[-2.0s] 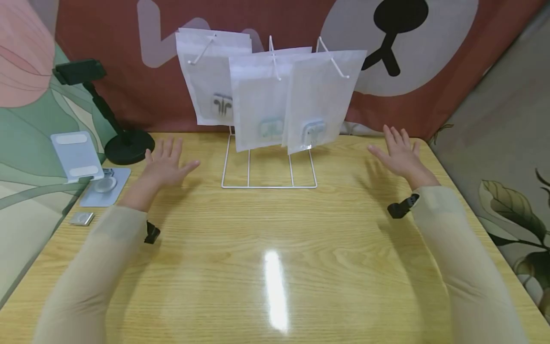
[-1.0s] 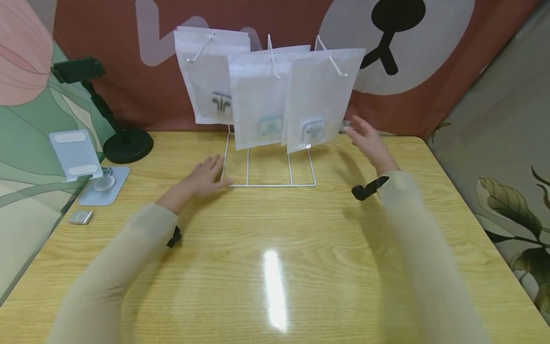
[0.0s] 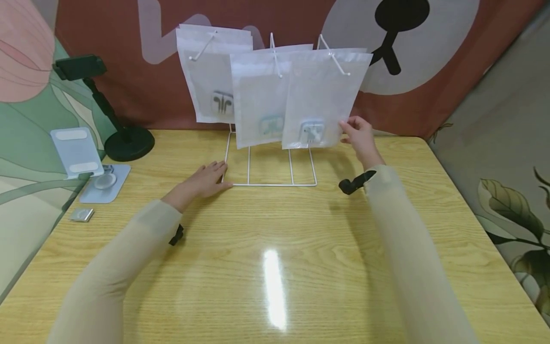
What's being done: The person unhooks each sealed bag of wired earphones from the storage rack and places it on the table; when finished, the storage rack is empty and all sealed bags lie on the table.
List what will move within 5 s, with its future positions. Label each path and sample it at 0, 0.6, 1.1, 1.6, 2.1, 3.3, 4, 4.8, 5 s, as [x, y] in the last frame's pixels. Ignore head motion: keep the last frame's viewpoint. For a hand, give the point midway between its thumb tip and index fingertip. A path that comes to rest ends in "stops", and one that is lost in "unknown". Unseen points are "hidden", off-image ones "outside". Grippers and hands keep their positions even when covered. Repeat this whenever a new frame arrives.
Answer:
sealed bag of blue earphones: [322, 100] [324, 101] [329, 104] [334, 111] [340, 116] [387, 127] [384, 148] [353, 162] [350, 163]
right hand: [344, 122] [347, 124] [352, 129] [359, 135] [365, 142] [407, 158] [408, 165] [382, 168] [379, 169]

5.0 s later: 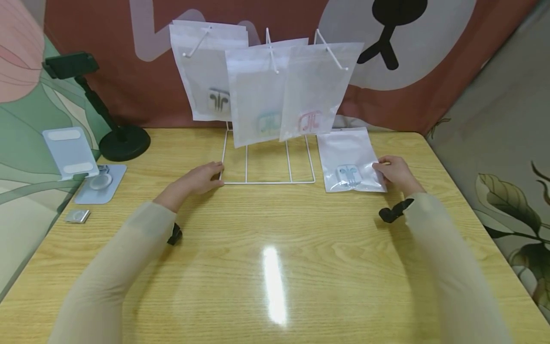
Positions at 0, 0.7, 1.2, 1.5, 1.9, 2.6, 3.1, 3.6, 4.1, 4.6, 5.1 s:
sealed bag of pink earphones: [316, 91] [316, 91] [316, 91] [316, 91] [316, 91] [316, 91] [316, 92] [322, 93] [326, 101] [332, 109] [339, 116]
right hand: [378, 165] [378, 167] [384, 157] [384, 137] [371, 105] [341, 97] [337, 107] [342, 110] [347, 118] [354, 128] [363, 133]

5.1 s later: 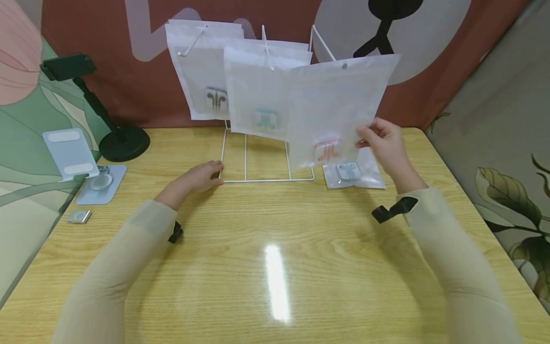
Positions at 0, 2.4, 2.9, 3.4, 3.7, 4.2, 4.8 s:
sealed bag of pink earphones: [336, 112] [417, 151] [413, 152] [408, 154] [402, 155] stops
right hand: [360, 129] [446, 155] unknown

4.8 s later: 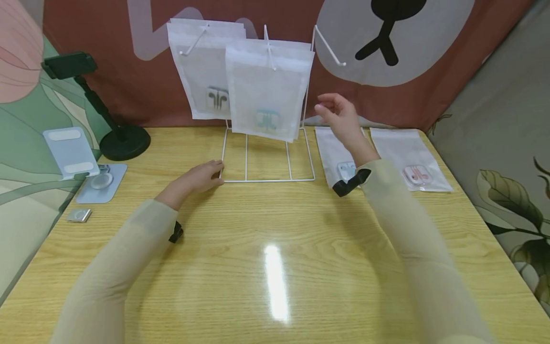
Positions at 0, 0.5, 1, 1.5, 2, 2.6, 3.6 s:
sealed bag of teal earphones: [268, 93] [268, 93] [268, 93] [269, 95] [271, 105] [274, 117] [327, 151]
right hand: [319, 102] [298, 110] [298, 105] [300, 108] [306, 116] [314, 126] [371, 158]

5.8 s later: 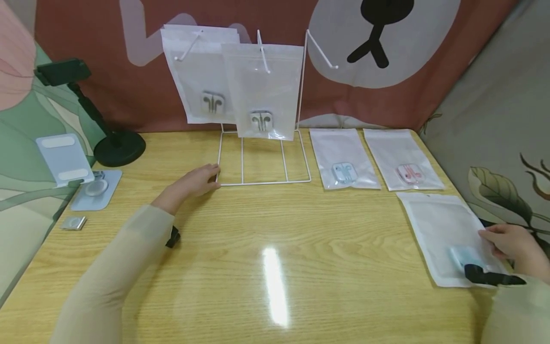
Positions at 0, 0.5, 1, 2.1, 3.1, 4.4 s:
sealed bag of black earphones: [263, 92] [263, 92] [263, 92] [263, 92] [263, 93] [267, 105]

